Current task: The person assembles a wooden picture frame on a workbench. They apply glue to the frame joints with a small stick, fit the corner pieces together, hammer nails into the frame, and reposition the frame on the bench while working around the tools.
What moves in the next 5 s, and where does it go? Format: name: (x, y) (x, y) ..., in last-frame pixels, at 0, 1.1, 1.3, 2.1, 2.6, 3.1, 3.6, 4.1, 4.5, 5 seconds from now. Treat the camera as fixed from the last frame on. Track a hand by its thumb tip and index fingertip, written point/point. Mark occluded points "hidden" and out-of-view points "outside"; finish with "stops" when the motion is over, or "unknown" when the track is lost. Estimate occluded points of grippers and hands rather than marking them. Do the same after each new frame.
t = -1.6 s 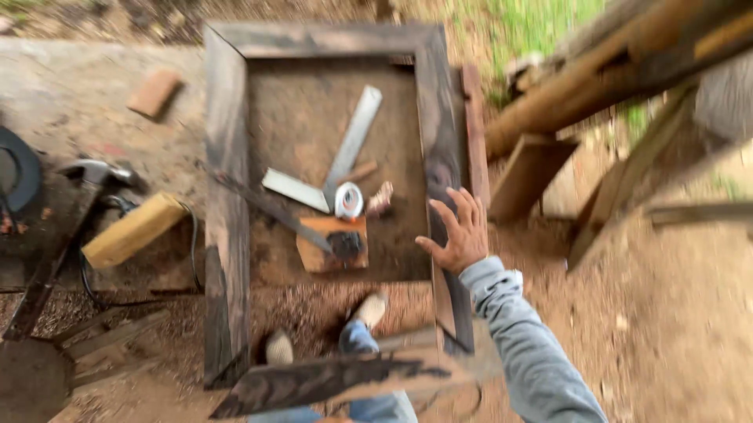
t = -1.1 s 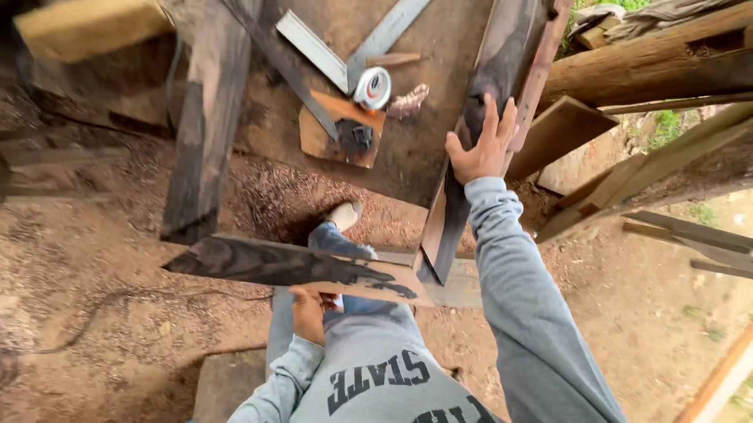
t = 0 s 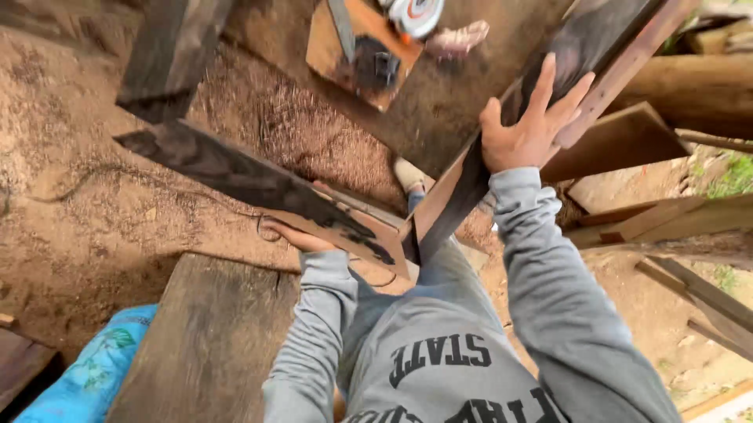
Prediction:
claw hammer with dark handle: outside outside outside outside outside outside outside outside (229, 313) (221, 300)
short mitered dark frame piece with pale edge: (271, 194) (296, 204) (295, 192) (304, 200) (287, 234) (262, 227) (226, 250) stops
left hand: (241, 261)/(269, 218) (237, 255)/(248, 224) (241, 232)/(262, 192) (222, 241)/(248, 201) (199, 285)/(215, 237) (203, 220)/(212, 178) outside outside (233, 334)/(252, 327) (214, 302)/(239, 296)
right hand: (486, 120)/(545, 77) (471, 119)/(528, 73) (472, 108)/(532, 61) (314, 177)/(265, 125) (234, 162)/(153, 99) (210, 158)/(129, 91) (201, 140)/(124, 66) (209, 129)/(125, 63) (173, 156)/(94, 98) (168, 162)/(112, 95)

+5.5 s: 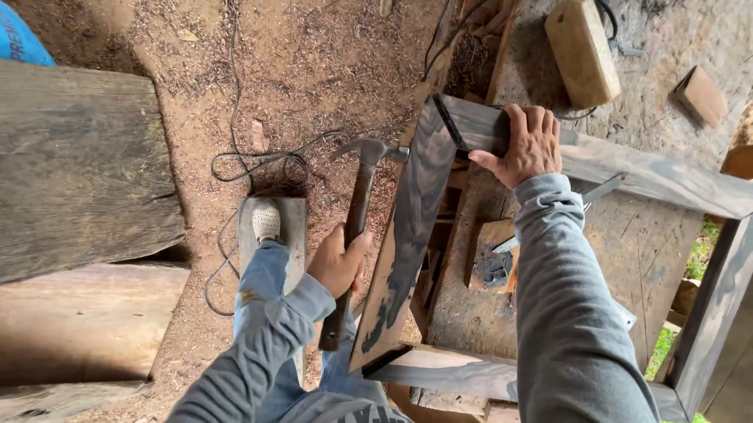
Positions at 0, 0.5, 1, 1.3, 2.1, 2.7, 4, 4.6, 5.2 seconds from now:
claw hammer with dark handle: (356, 217) (325, 212) (284, 273) (266, 314) (273, 318) (311, 317) (358, 233) (300, 243) (301, 332)
left hand: (359, 227)/(354, 240) (342, 223)/(339, 238) (291, 280)/(293, 280) (266, 307)/(277, 318) (290, 311)/(289, 326) (318, 303)/(316, 317) (368, 226)/(364, 239) (305, 245)/(307, 253) (310, 319)/(310, 333)

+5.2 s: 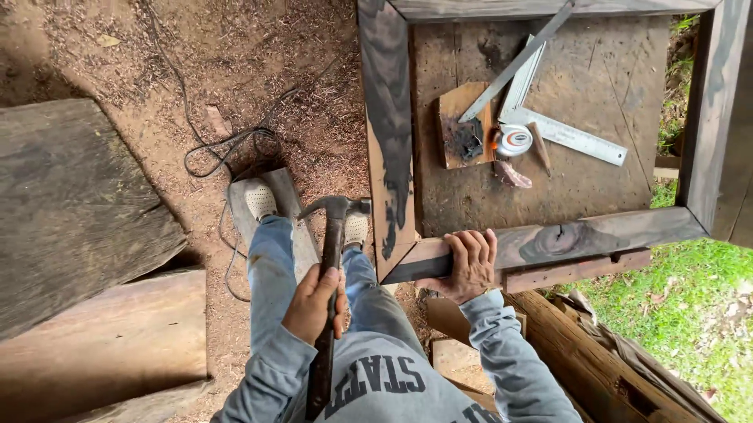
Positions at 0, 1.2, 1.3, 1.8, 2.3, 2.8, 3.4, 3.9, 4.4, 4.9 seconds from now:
claw hammer with dark handle: (328, 282) (581, 250) (608, 262) (579, 230) (589, 202) (574, 216) (552, 217) (548, 226) (556, 234) (591, 215)
long thin metal blade: (518, 61) (518, 61) (518, 61) (563, 49) (363, 215) (355, 263) (362, 262) (356, 248) (347, 249) (362, 273)
left hand: (332, 270)/(338, 282) (502, 169)/(498, 167) (511, 101)/(504, 86) (545, 63)/(534, 70) (364, 226)/(369, 198) (350, 279)/(349, 266) (358, 266)/(362, 262) (354, 253)/(364, 248) (346, 257)/(361, 257) (356, 280)/(365, 273)
right hand: (415, 285)/(451, 236) (498, 301)/(503, 299) (524, 303)/(529, 305) (527, 262)/(528, 266) (536, 239)/(537, 244) (529, 250)/(533, 253) (514, 255)/(518, 259) (516, 265)/(519, 269) (519, 269)/(522, 272) (553, 251)/(554, 257)

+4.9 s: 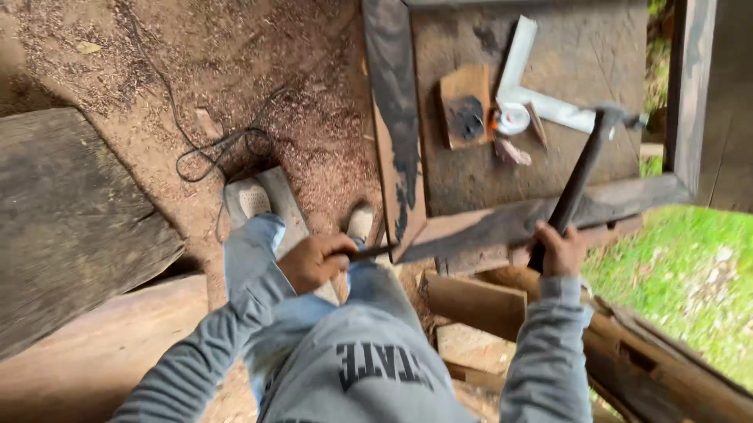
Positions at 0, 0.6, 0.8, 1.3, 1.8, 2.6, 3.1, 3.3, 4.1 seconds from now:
claw hammer with dark handle: (576, 182) (588, 133) (581, 119) (599, 121) stops
long thin metal blade: (351, 256) (422, 255) (441, 264) (601, 247) (584, 235) (594, 231) (575, 221) (560, 218) (473, 113)
left hand: (345, 264)/(353, 257) (370, 255)/(381, 239) (376, 260)/(388, 242) (525, 223)/(538, 218) (515, 223)/(529, 215) (518, 220)/(539, 212) (504, 219)/(520, 211) (497, 217)/(510, 211) (420, 126)/(443, 114)
right hand: (543, 223)/(544, 230) (564, 175)/(567, 180) (561, 176)/(564, 178) (600, 259)/(602, 257) (528, 256)/(511, 254) (531, 253)/(515, 253) (524, 250)/(509, 259) (522, 250)/(507, 257) (530, 248)/(512, 246)

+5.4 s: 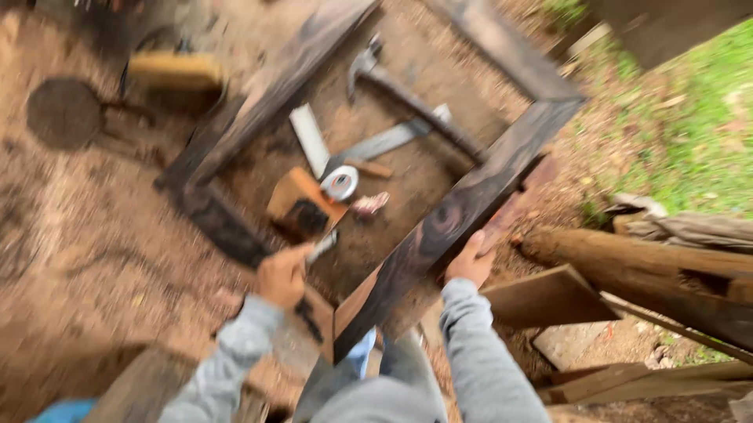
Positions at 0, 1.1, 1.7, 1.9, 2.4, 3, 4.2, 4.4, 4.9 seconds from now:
long thin metal blade: (288, 270) (355, 231) (372, 220) (372, 214) (370, 199) (374, 244) (378, 230) (379, 231) (367, 237)
left hand: (299, 262)/(314, 245) (383, 231)/(404, 213) (405, 222)/(400, 215) (400, 224)/(398, 218) (392, 219)/(424, 208) (393, 243)/(415, 218) (411, 236)/(412, 228) (415, 233)/(402, 232) (394, 251)/(418, 234)

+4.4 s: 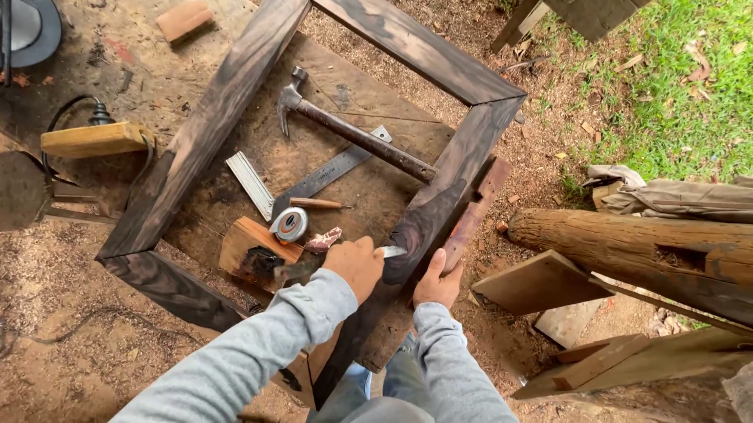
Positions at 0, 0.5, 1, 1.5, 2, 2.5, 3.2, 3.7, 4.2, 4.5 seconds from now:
long thin metal blade: (341, 263) (328, 274) (334, 270) (332, 284) (343, 287) (341, 283) (356, 289) (282, 318) (243, 347) (232, 347)
left hand: (377, 258)/(365, 260) (357, 284)/(380, 261) (354, 266)/(366, 238) (349, 266)/(358, 242) (360, 277)/(371, 248) (358, 272)/(364, 242) (383, 269)/(380, 247) (314, 307)/(314, 271) (263, 322)/(259, 291) (257, 320)/(261, 295)
right hand: (441, 251)/(459, 254) (438, 251)/(458, 253) (444, 252)/(448, 250) (454, 252)/(457, 246) (456, 249)/(454, 245) (457, 249)/(457, 244) (451, 247)/(451, 243) (447, 246)/(455, 246) (455, 245)/(467, 241) (459, 246)/(466, 247)

